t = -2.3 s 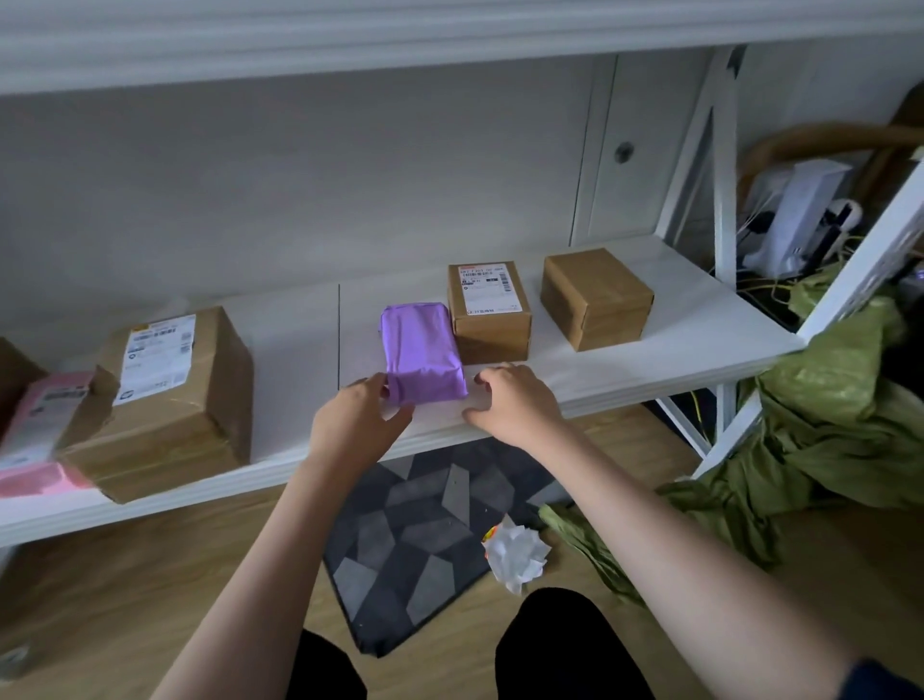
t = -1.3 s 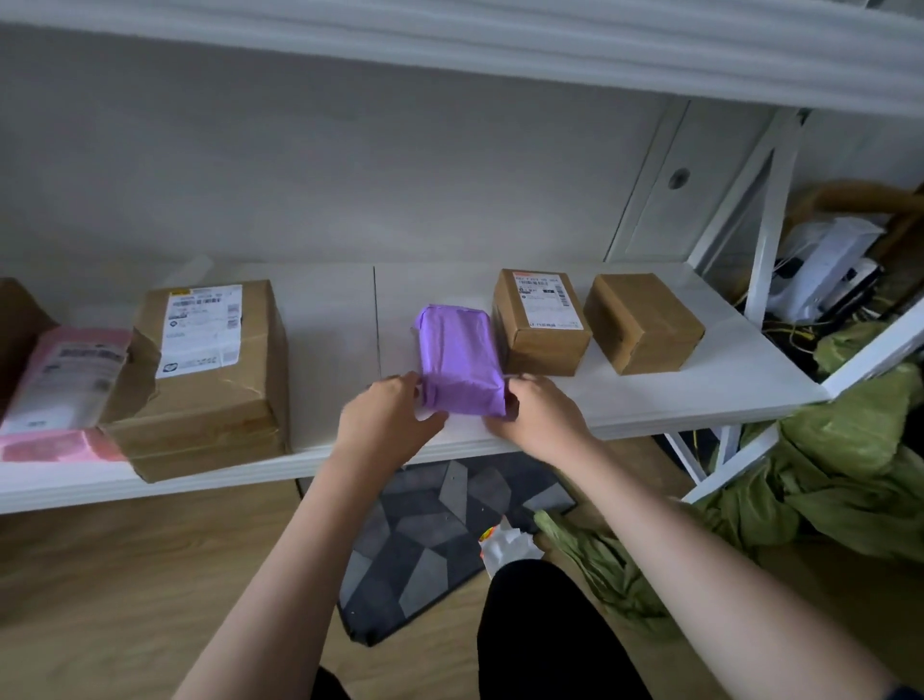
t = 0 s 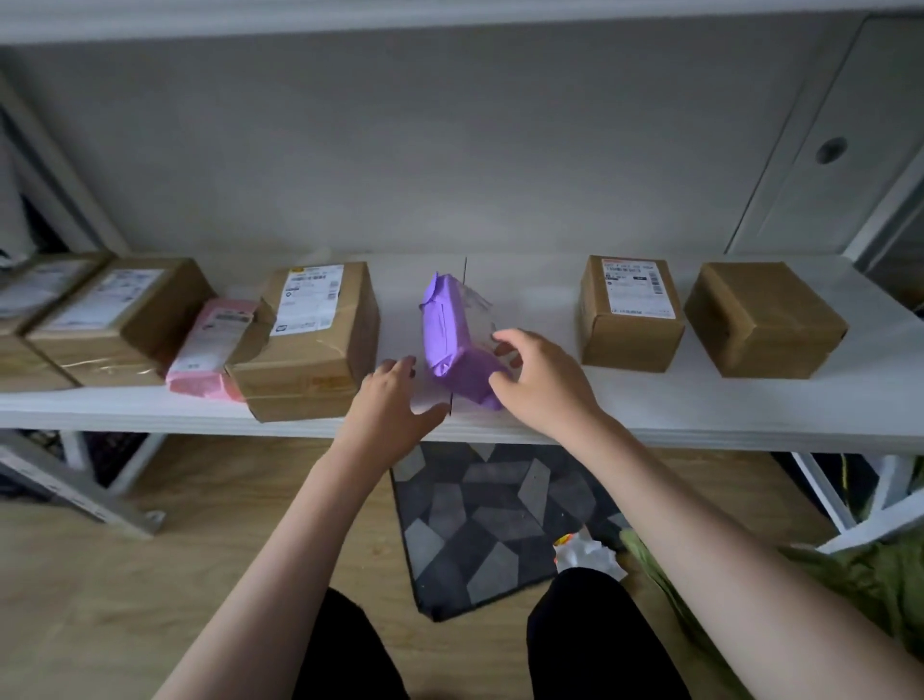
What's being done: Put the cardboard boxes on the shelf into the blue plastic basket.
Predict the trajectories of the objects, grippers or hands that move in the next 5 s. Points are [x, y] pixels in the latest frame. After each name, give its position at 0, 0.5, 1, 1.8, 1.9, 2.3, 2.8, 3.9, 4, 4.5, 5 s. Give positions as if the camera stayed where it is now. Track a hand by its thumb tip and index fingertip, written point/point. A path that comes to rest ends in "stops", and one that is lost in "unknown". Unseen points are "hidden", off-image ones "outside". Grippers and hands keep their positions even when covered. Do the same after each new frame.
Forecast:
purple plastic mailer parcel: [456, 341] [454, 343] [487, 277] [448, 352] [446, 351] [472, 348] stops
small cardboard box with red-marked label: [631, 310] [631, 310] [631, 310] [631, 310] [631, 310] [631, 310] [631, 310] [635, 326] [636, 327] [655, 285] [628, 290]
left hand: [447, 405]/[418, 365] [458, 394]/[445, 371] [477, 352]/[454, 309] [434, 407]/[420, 385] [433, 407]/[414, 372] [551, 386]/[530, 340] [594, 382]/[570, 345] [629, 389]/[604, 334] [628, 393]/[604, 338] [643, 365]/[628, 306] [612, 366]/[596, 303]
right hand: [492, 366]/[494, 326] [484, 389]/[497, 377] [508, 351]/[522, 315] [464, 401]/[473, 384] [467, 400]/[476, 375] [625, 402]/[634, 377] [666, 375]/[687, 341] [644, 381]/[660, 333] [643, 383]/[659, 334] [682, 365]/[714, 297] [651, 366]/[674, 304]

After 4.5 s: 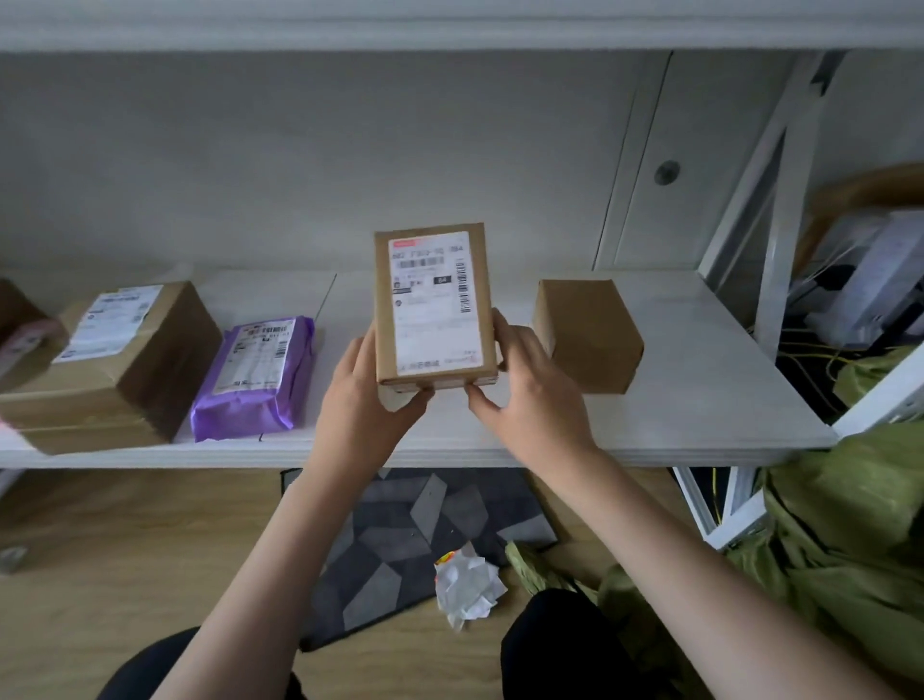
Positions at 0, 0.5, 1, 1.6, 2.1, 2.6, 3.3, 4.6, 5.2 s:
small cardboard box with red-marked label: [435, 306] [418, 311] [355, 351] [323, 347] stops
narrow taped cardboard box: [588, 333] [588, 333] [588, 333] [588, 333] [588, 333] [560, 334] [509, 347] [497, 327] [492, 311]
left hand: [428, 387]/[407, 328] [403, 388]/[382, 325] [341, 415]/[331, 363] [351, 417]/[322, 409] [523, 395]/[503, 363] [537, 387]/[520, 364] [493, 400]/[481, 379] [496, 391]/[477, 340] [489, 385]/[466, 318]
right hand: [468, 386]/[495, 318] [447, 387]/[468, 324] [376, 400]/[389, 358] [449, 420]/[461, 376] [613, 420]/[621, 392] [577, 390]/[594, 372] [530, 414]/[549, 399] [502, 389]/[516, 350] [506, 382]/[529, 317]

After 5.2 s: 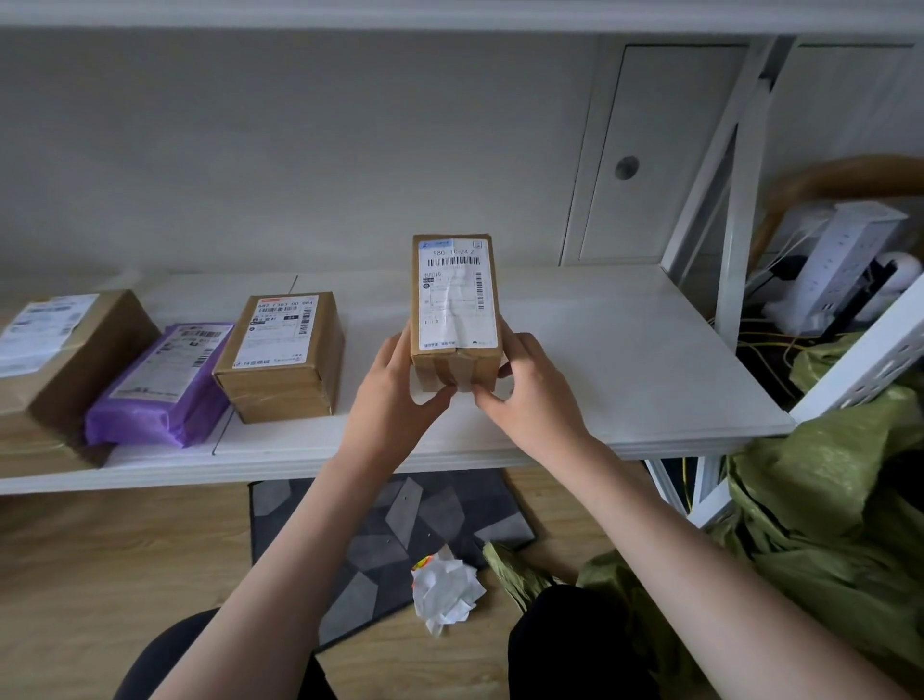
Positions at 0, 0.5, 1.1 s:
narrow taped cardboard box: [455, 310] [426, 338] [378, 337]
left hand: [453, 386]/[427, 318] [422, 405]/[408, 362] [373, 420]/[355, 378]
right hand: [471, 382]/[492, 315] [440, 397]/[449, 354] [398, 399]/[410, 348]

